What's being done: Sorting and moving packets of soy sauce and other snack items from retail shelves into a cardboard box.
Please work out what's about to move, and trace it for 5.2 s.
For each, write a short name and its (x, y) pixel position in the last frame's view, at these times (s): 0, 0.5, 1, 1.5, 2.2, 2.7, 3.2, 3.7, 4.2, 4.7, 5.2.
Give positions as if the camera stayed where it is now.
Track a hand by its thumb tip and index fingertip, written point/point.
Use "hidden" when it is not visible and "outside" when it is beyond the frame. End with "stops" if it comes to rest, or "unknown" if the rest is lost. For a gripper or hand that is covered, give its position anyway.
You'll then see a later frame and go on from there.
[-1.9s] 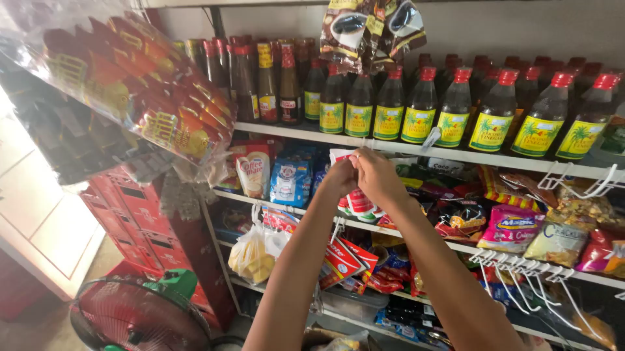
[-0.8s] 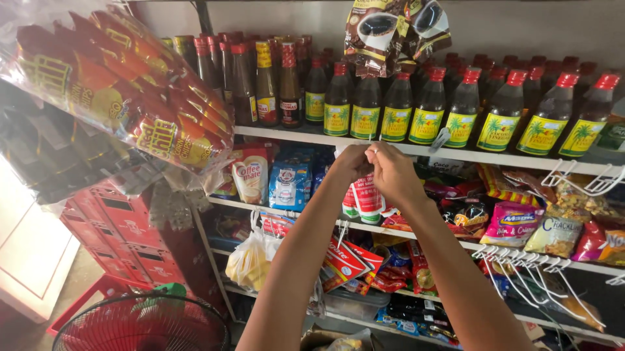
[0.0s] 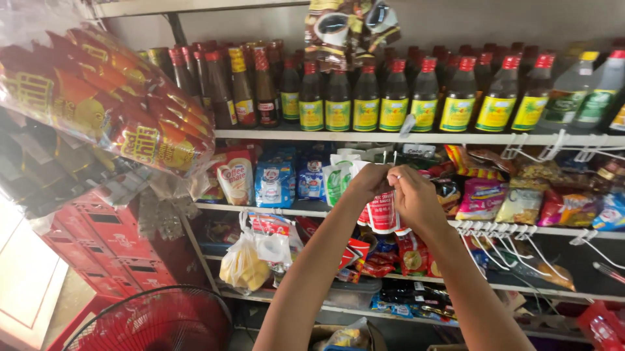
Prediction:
bunch of red soy sauce pouches on a wire hook: (381, 203) (452, 189) (466, 183) (461, 186) (460, 173) stops
red and white soy sauce pouch: hidden hidden hidden hidden (481, 180) (489, 181) (517, 180) (535, 227) (586, 281) outside outside
left hand: (392, 164)/(394, 171) (475, 152)/(478, 160) (484, 145)/(487, 152) (477, 147)/(481, 152) (471, 181)/(448, 179) (488, 190)/(483, 194) (519, 191)/(508, 190) (530, 239)/(519, 233) (584, 298)/(568, 291) outside outside
right hand: (396, 178)/(394, 175) (511, 177)/(510, 169) (545, 170)/(540, 162) (537, 154)/(528, 152) (508, 197)/(521, 177) (508, 186)/(498, 186) (541, 192)/(529, 191) (541, 263)/(550, 236) (604, 324)/(603, 288) outside outside

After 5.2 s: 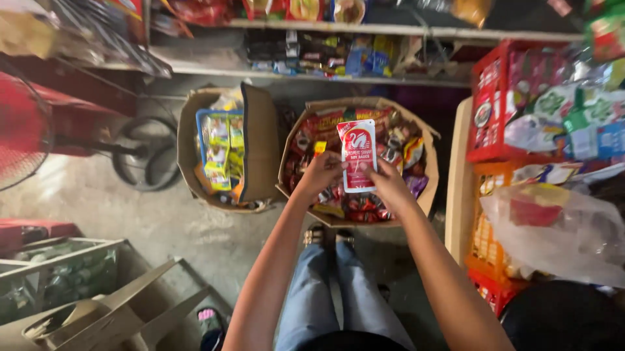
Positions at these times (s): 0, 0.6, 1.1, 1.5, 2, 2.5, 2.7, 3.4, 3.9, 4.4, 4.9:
red and white soy sauce pouch: (357, 155) (359, 176) (345, 165) stops
left hand: (347, 164)/(345, 163) (342, 187)/(345, 179) (325, 177)/(316, 159) (331, 185)/(328, 163) (344, 187)/(338, 169) (351, 162)/(348, 136) (338, 139)/(339, 105) outside outside outside outside
right hand: (363, 165)/(360, 160) (358, 184)/(359, 175) (351, 177)/(356, 159) (347, 188)/(346, 172) (350, 187)/(352, 170) (358, 161)/(358, 139) (351, 140)/(349, 110) outside outside outside outside

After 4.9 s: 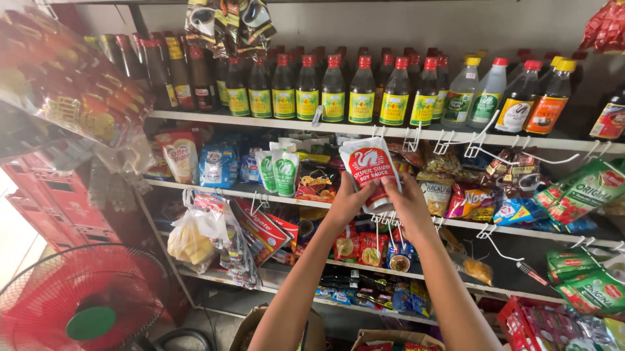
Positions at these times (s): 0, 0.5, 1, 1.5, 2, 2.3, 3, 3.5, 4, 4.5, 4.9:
red and white soy sauce pouch: (372, 174) (373, 171) (378, 182) (424, 223) (497, 296) (484, 331) outside outside outside outside outside
left hand: (373, 181)/(362, 175) (377, 178)/(364, 169) (388, 198)/(371, 181) (428, 241)/(406, 212) (497, 315)/(464, 280) outside/(456, 330) outside outside outside outside outside
right hand: (387, 180)/(386, 175) (391, 178)/(387, 176) (400, 190)/(397, 185) (430, 251)/(437, 223) (498, 336)/(495, 285) outside/(485, 326) outside outside outside outside outside

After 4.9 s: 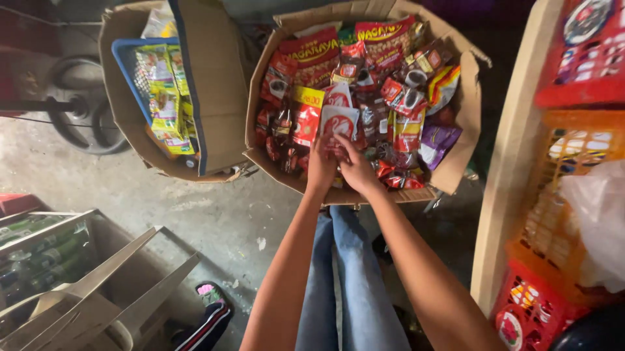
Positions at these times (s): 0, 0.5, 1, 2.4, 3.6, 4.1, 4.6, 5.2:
red and white soy sauce pouch: (339, 130) (345, 175) stops
left hand: (332, 153)/(329, 130) (326, 142)/(320, 98) unknown
right hand: (339, 158)/(334, 133) (316, 126)/(305, 81) unknown

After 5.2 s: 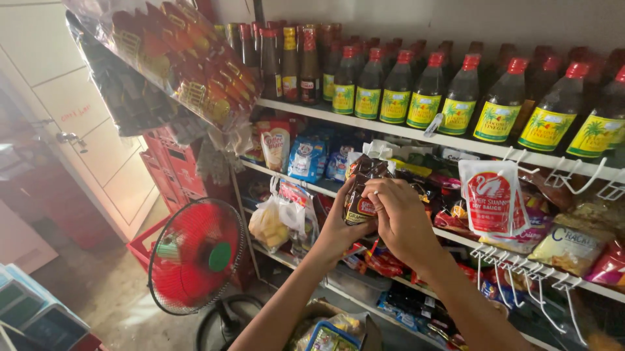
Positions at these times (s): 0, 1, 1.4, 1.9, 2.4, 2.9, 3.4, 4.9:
bunch of brown coffee sachets on a wire hook: (364, 191) (440, 302) outside outside outside (602, 319) (590, 322) (578, 338)
left hand: (375, 223)/(356, 178) (449, 340)/(431, 289) outside/(529, 338) outside outside/(612, 347) outside/(600, 304) outside/(581, 315) outside
right hand: (371, 197)/(369, 194) (464, 327)/(456, 315) outside outside outside outside outside outside

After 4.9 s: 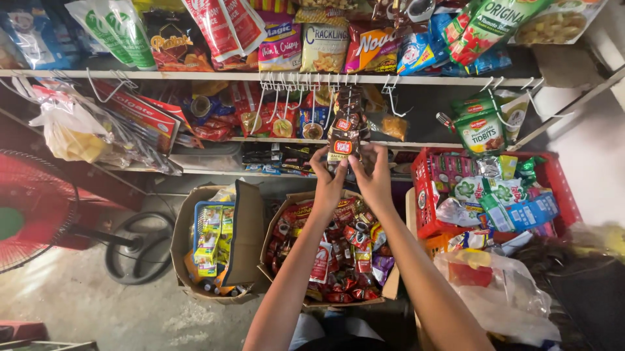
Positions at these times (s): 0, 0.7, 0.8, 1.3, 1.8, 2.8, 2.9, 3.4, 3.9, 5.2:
small brown coffee sachet: (342, 153) (319, 204) (319, 213) (321, 250) (327, 265) (323, 235) (322, 234) hidden hidden hidden
left hand: (344, 160)/(327, 148) (317, 218)/(309, 210) (317, 230)/(306, 223) (318, 265)/(311, 263) (321, 276)/(318, 272) (308, 271)/(306, 251) (309, 270)/(307, 250) (317, 249)/(311, 230) (320, 205)/(315, 180) (347, 141)/(338, 134)
right hand: (352, 157)/(363, 147) (327, 224)/(339, 209) (329, 234)/(341, 226) (330, 267)/(331, 268) (334, 274)/(336, 274) (324, 268)/(316, 252) (323, 268)/(314, 254) (319, 246)/(313, 230) (319, 202)/(313, 187) (343, 127)/(343, 126)

